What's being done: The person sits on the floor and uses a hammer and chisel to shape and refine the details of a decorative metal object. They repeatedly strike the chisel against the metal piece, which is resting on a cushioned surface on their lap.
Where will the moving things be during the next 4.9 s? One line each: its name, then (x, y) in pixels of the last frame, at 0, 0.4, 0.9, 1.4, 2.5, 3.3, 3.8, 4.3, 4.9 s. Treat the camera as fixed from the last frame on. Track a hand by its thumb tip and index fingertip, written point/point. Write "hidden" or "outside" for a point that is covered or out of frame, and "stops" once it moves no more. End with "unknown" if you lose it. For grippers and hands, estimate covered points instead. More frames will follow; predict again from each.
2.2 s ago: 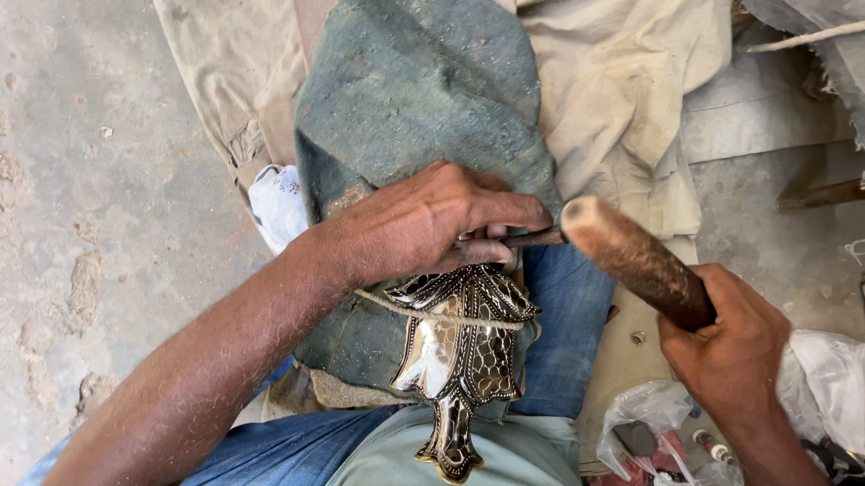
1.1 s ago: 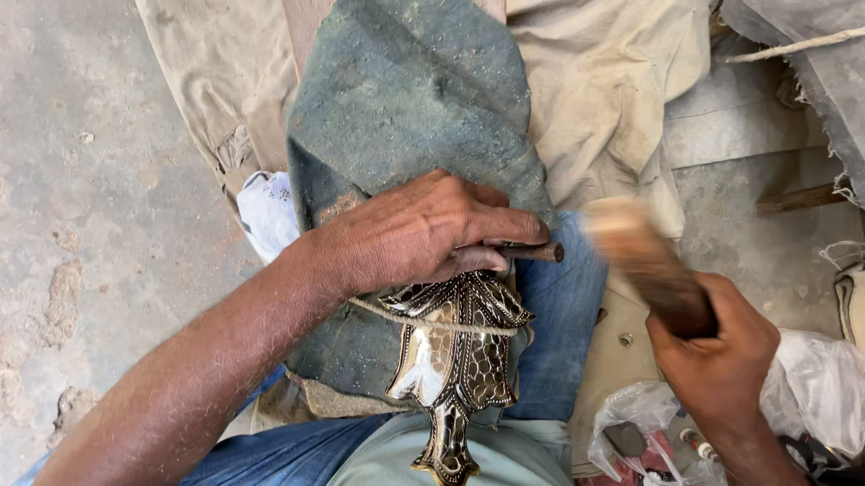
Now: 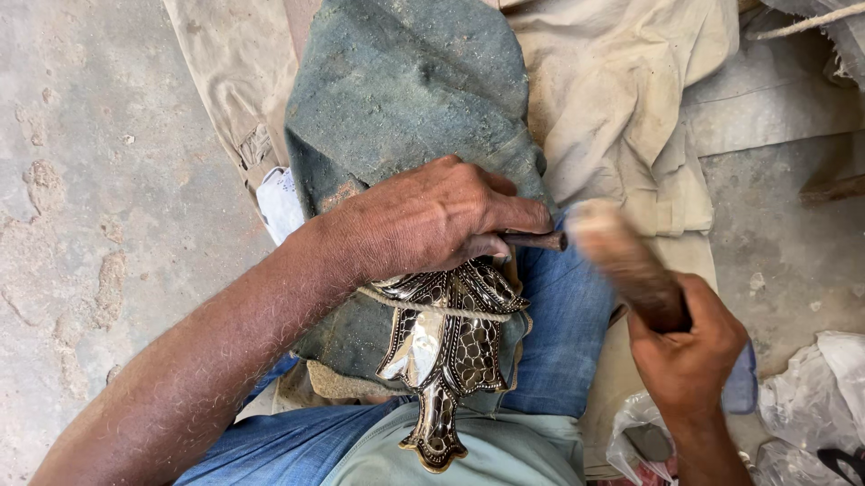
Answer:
wooden mallet stick: (630, 267) (763, 282) (533, 363) (533, 363) (533, 363) (533, 363) (533, 363) (533, 363) (528, 307)
metal chisel: (531, 240) (534, 213) (355, 263) (379, 289) (396, 425) hidden hidden hidden (384, 190)
engraved brass ornament: (446, 344) (446, 344) (446, 344) (446, 344) (571, 260) (443, 258) (434, 283) (422, 303) (422, 303)
thin rope strap: (439, 311) (439, 311) (433, 304) (456, 280) (437, 360) (431, 285) (427, 311) (438, 329) (438, 329)
left hand: (516, 264)/(553, 233) (512, 242)/(545, 202) (347, 277)/(361, 258) (379, 305)/(382, 277) (389, 429)/(425, 398) (367, 275)/(360, 233) (378, 314)/(362, 282) (321, 301)/(341, 264) (418, 225)/(398, 189)
right hand: (639, 305)/(655, 284) (663, 270)/(687, 259) (560, 383)/(576, 371) (535, 370)/(541, 361) (676, 239)/(685, 208) (512, 299)/(524, 253) (493, 319)/(514, 265) (555, 265)/(560, 233) (508, 226)/(524, 181)

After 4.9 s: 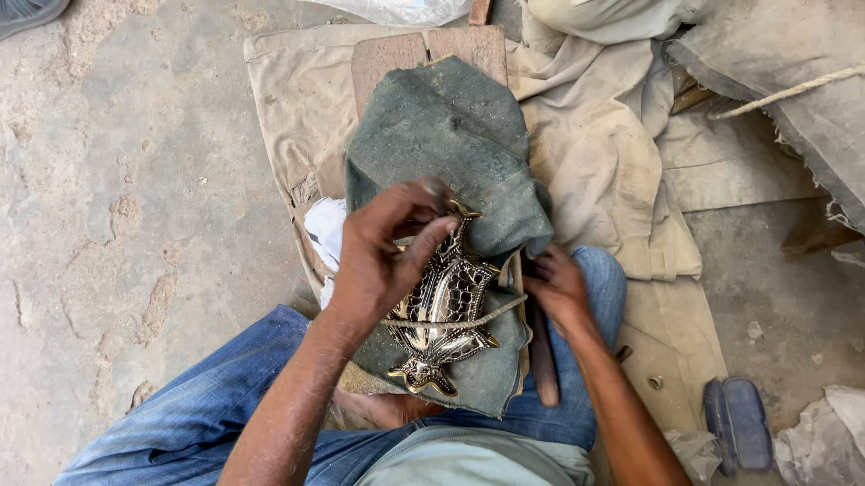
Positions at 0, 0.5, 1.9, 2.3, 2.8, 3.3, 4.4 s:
wooden mallet stick: (541, 344) (634, 338) (763, 246) (751, 147) (591, 144) (596, 142) (648, 141)
metal chisel: (435, 196) (466, 194) (457, 178) (448, 186) (462, 194) (466, 199) (483, 197)
left hand: (455, 223)/(445, 196) (479, 219)/(469, 188) (473, 209)/(467, 166) (472, 212)/(449, 168) (474, 220)/(460, 175) (479, 224)/(468, 179) (489, 228)/(484, 176)
right hand: (524, 281)/(539, 244) (601, 371)/(615, 341) (685, 262)/(724, 224) (658, 269)/(687, 213) (697, 218)/(698, 157) (688, 228)/(687, 173) (693, 229)/(698, 179)

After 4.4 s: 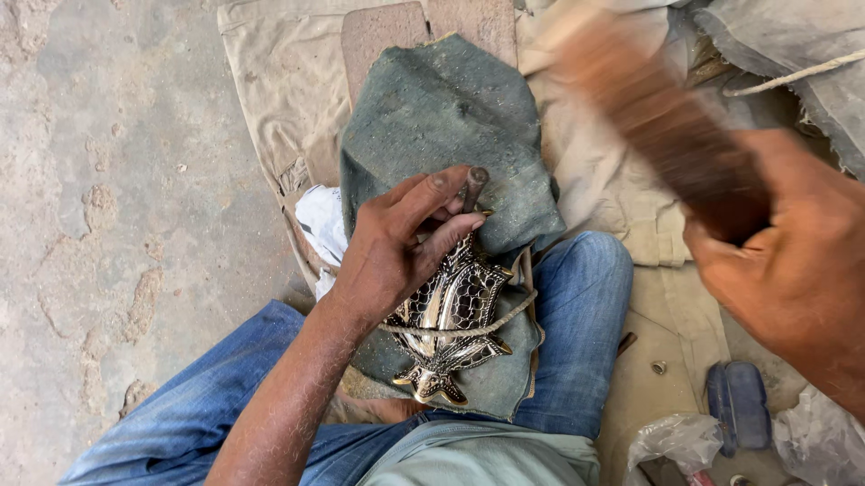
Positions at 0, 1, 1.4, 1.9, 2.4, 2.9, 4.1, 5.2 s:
wooden mallet stick: (662, 135) (631, 187) (826, 135) (582, 136) (586, 130) (661, 108) (619, 179) (611, 133)
metal chisel: (472, 192) (481, 195) (454, 180) (440, 182) (450, 190) (458, 195) (475, 192) (431, 192)
left hand: (480, 226)/(472, 168) (481, 228)/(483, 170) (468, 216)/(452, 173) (462, 213)/(435, 166) (470, 224)/(449, 171) (472, 231)/(456, 176) (478, 232)/(472, 176) (455, 217)/(435, 204)
right hand: (703, 217)/(710, 162) (717, 240)/(714, 188) (723, 223)/(730, 202) (703, 175)/(686, 112) (711, 186)/(684, 123) (697, 194)/(688, 142) (713, 215)/(688, 166) (699, 187)/(688, 146)

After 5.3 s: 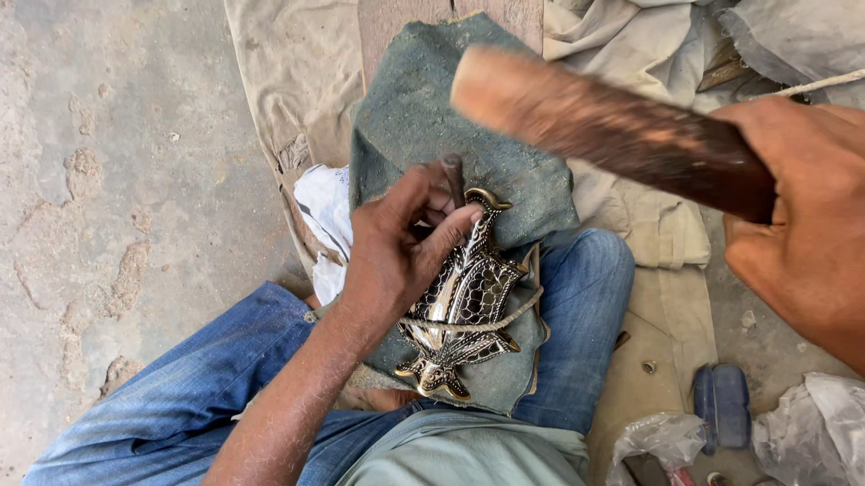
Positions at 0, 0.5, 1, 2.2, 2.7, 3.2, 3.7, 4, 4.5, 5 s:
wooden mallet stick: (615, 132) (618, 145) (610, 154) (770, 106) (671, 147) (731, 126) (617, 141) (622, 149) (641, 152) (819, 105)
metal chisel: (456, 182) (469, 182) (473, 188) (490, 190) (495, 190) (483, 176) (493, 188) (487, 185) stops
left hand: (474, 216)/(455, 184) (482, 225)/(466, 174) (484, 226)/(473, 170) (491, 228)/(493, 173) (495, 231)/(498, 174) (497, 214)/(483, 174) (500, 216)/(490, 170) (499, 212)/(486, 163) (493, 213)/(477, 159) (491, 218)/(478, 162)
right hand: (736, 196)/(710, 134) (723, 202)/(689, 140) (720, 214)/(695, 157) (719, 211)/(709, 173) (730, 213)/(715, 181) (751, 221)/(745, 220) (724, 212)/(729, 149) (722, 166)/(724, 112) (740, 182)/(734, 154) (711, 167)/(750, 122)

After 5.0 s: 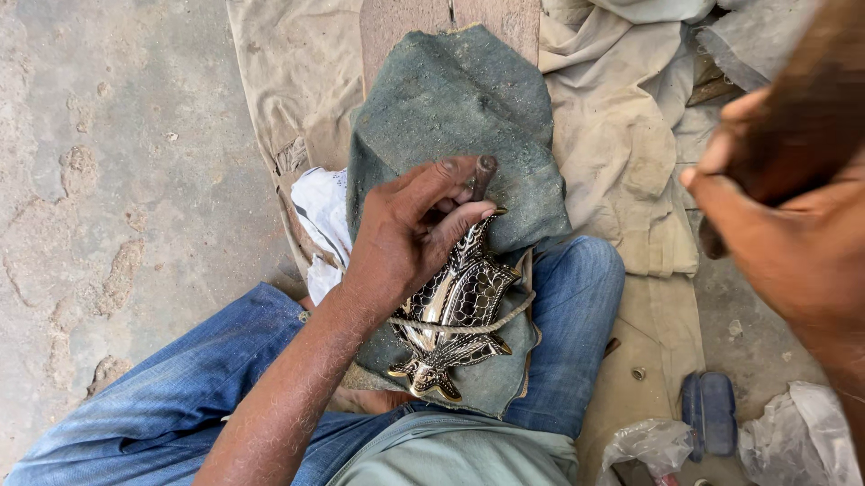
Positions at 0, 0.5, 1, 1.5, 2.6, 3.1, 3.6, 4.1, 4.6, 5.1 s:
wooden mallet stick: (797, 121) (805, 64) (801, 98) (724, 62) (739, 151) (680, 189) (670, 179) (739, 147) (810, 112) (836, 225)
metal chisel: (481, 180) (472, 169) (472, 177) (467, 174) (494, 179) (510, 181) (507, 191) (503, 193) (498, 195) (506, 188)
left hand: (488, 216)/(479, 160) (486, 207)/(469, 157) (481, 215)/(475, 160) (480, 208)/(470, 158) (490, 214)/(498, 159) (498, 219)/(512, 161) (495, 224)/(513, 170) (493, 221)/(515, 171) (486, 224)/(510, 176) (493, 221)/(509, 169)
right hand: (698, 175)/(736, 134) (693, 127)/(696, 77) (726, 151)/(747, 98) (696, 135)/(692, 86) (758, 260)/(770, 212) (759, 243)/(751, 194) (746, 236)/(758, 197) (803, 254)/(782, 201) (743, 241)/(748, 181) (768, 233)/(801, 199)

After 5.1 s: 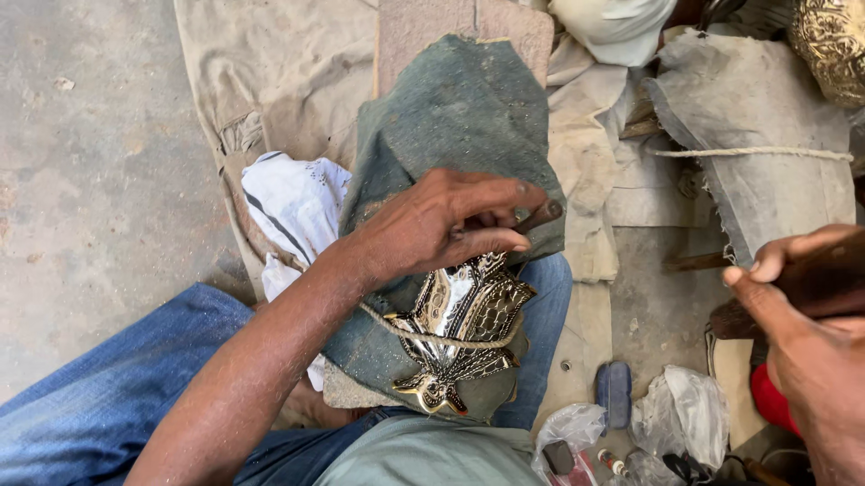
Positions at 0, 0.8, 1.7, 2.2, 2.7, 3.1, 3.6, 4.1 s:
wooden mallet stick: (808, 283) (593, 311) hidden hidden outside outside outside (640, 445)
metal chisel: (538, 217) (410, 176) (463, 327) (456, 325) (171, 333) (88, 396) (318, 323) (389, 293)
left hand: (522, 249)/(539, 198) (443, 199)/(421, 154) (458, 329)/(456, 306) (450, 324)/(448, 297) (202, 344)/(195, 337) (91, 417)/(82, 412) (339, 346)/(335, 331) (461, 295)/(445, 284)
right hand: (727, 274)/(761, 253) (558, 341)/(585, 294) (485, 428)/(516, 409) (487, 416)/(505, 399) (497, 444)/(499, 429) (465, 406)/(457, 370) (522, 272)/(518, 245) (478, 285)/(499, 246)

